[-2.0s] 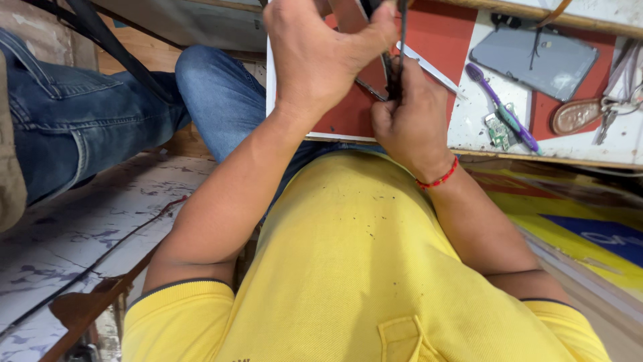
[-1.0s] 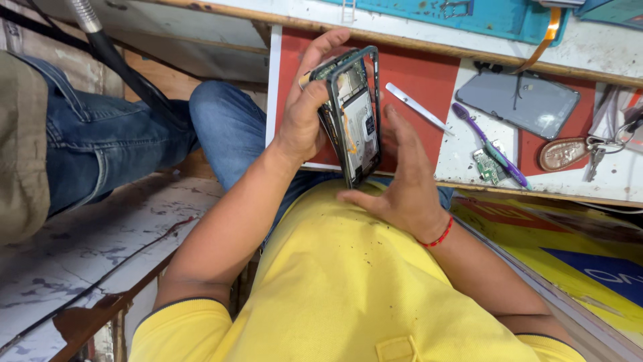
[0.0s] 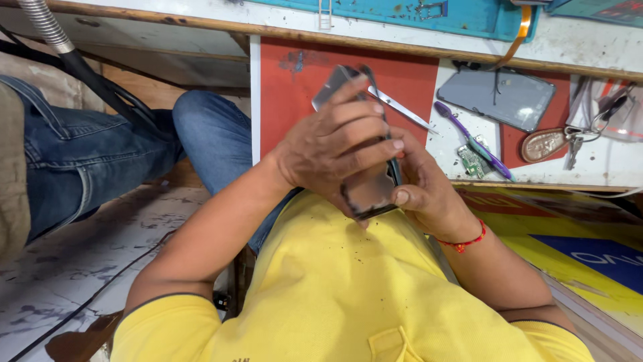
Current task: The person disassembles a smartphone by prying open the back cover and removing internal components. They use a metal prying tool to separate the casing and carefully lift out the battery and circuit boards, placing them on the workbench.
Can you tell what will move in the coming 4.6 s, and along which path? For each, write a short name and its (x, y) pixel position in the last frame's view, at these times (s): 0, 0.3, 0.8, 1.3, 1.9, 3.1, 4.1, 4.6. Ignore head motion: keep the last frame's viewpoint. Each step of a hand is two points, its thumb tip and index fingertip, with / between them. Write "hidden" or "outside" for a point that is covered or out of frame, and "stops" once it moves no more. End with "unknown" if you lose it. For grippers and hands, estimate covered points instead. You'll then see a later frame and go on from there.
opened smartphone body with white battery: (357, 151) (365, 156) (361, 121) (381, 116) (385, 121) (334, 81) (345, 92) (337, 89)
dark phone outer frame: (370, 146) (370, 166) (364, 123) (385, 120) (398, 141) (349, 84) (355, 89) (359, 76)
left hand: (378, 202)/(397, 146) (373, 215)/(386, 116) (326, 184)/(389, 89) (337, 159)/(400, 93) (355, 163)/(409, 94) (255, 60)/(351, 43) (337, 73)/(356, 75) (323, 70)/(348, 72)
right hand: (396, 194)/(373, 135) (401, 144)/(404, 115) (411, 130)/(438, 95) (384, 129)/(425, 97) (400, 126)/(448, 116) (357, 148)/(391, 79) (366, 131)/(362, 95) (367, 112)/(374, 102)

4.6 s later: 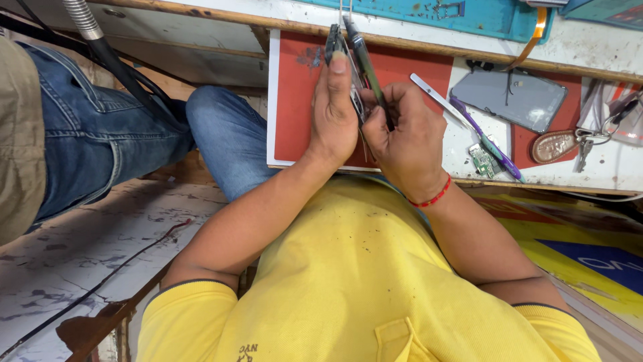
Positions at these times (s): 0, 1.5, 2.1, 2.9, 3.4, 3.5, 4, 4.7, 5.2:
opened smartphone body with white battery: (347, 85) (342, 97) (334, 95) (319, 84) (368, 85) (400, 86) outside outside (621, 111)
dark phone outer frame: (369, 72) (401, 70) (416, 61) (494, 52) (372, 83) (400, 85) outside outside (621, 110)
left hand: (335, 66)/(357, 70) (294, 44)/(364, 51) (314, 49)/(358, 56) (278, 47)/(332, 36) (349, 81)/(367, 41) (370, 92)/(390, 41) (409, 128)/(430, 103) (384, 118)/(399, 110) (316, 12)/outside
right hand: (376, 107)/(383, 98) (438, 73)/(430, 65) (451, 84)/(444, 82) (494, 95)/(496, 88) (412, 124)/(458, 86) (440, 122)/(445, 93) (592, 179)/(595, 158) outside unknown

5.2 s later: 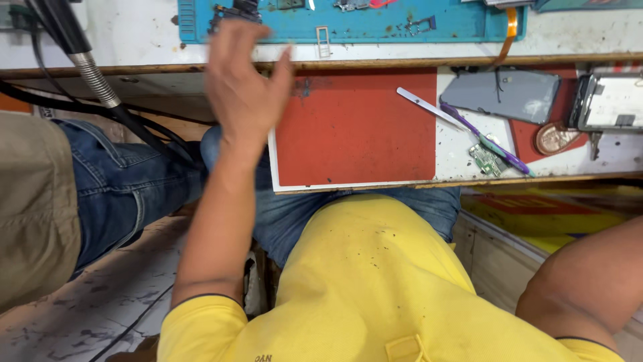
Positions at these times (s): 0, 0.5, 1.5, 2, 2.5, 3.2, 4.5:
black plastic motherboard cover: (239, 12) (225, 33) hidden hidden hidden outside outside
purple toothbrush: (485, 139) (485, 139) (485, 139) (485, 139) (485, 139) (465, 131) (504, 93)
green circuit board: (488, 158) (488, 158) (488, 158) (488, 158) (488, 158) (488, 158) (386, 132)
metal tweezers: (430, 108) (430, 108) (430, 108) (430, 108) (430, 108) (416, 110) (407, 109)
left hand: (290, 54)/(270, 41) (233, 49)/(230, 48) (385, 136)/(383, 130) (376, 130)/(372, 124) (366, 136)/(364, 133) (400, 126)/(405, 102) (369, 126)/(369, 110)

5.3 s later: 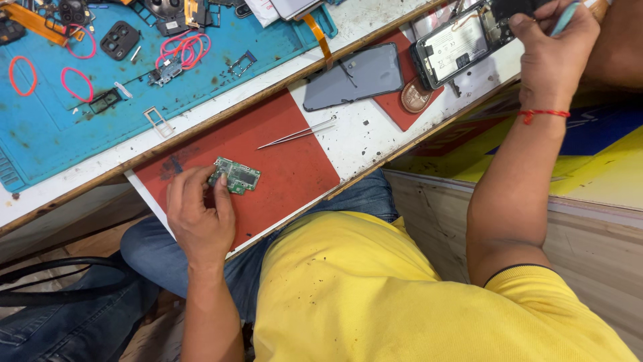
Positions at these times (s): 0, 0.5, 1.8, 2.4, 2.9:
black plastic motherboard cover: (512, 9) (449, 63) (449, 63) (449, 63) hidden
purple toothbrush: (566, 18) (355, 100) (251, 211) (237, 217) (237, 224)
green circuit board: (236, 176) (235, 180) (219, 189) (206, 203) (204, 202)
left hand: (222, 178)/(214, 169) (257, 192)/(222, 169) (253, 196)/(210, 164) (249, 203)/(198, 177) (249, 199)/(199, 177)
right hand: (511, 24)/(533, 19) (375, 124)/(360, 89) (299, 199)/(258, 184) (296, 194)/(251, 180) (300, 203)/(258, 191)

